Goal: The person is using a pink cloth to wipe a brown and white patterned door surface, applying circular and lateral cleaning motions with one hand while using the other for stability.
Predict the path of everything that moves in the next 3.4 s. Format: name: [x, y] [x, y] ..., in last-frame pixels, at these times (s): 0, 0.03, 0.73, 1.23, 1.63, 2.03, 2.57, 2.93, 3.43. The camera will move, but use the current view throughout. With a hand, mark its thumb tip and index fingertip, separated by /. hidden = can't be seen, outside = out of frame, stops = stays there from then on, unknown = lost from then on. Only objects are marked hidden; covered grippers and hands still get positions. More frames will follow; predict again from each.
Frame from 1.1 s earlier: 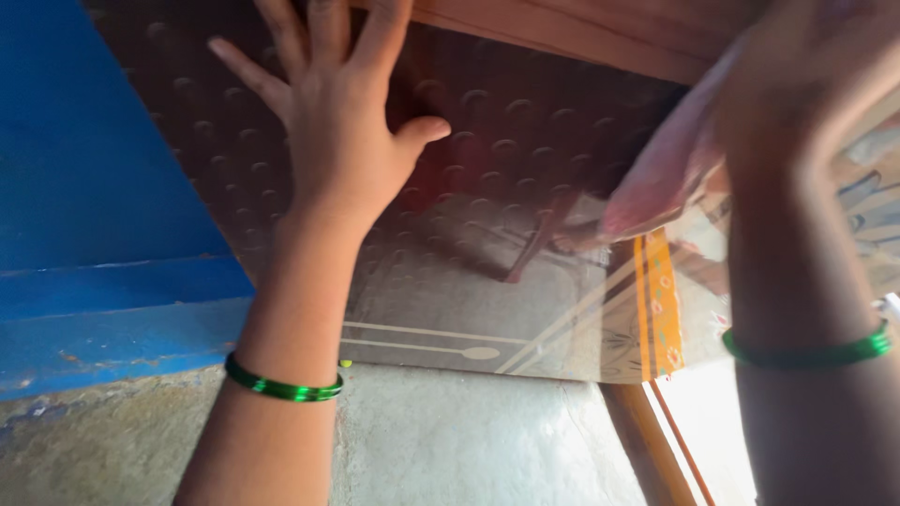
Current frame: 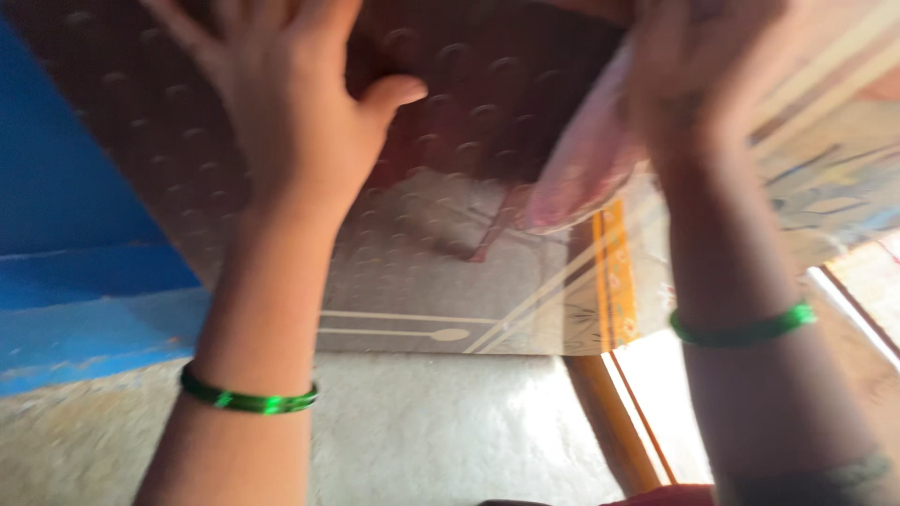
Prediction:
pink cloth: hidden hidden [635, 88] [642, 13] outside outside outside outside outside
left hand: [423, 92]/outside [421, 92]/outside [424, 112]/outside [425, 112]/outside [428, 120]/outside outside outside [198, 21]/outside outside

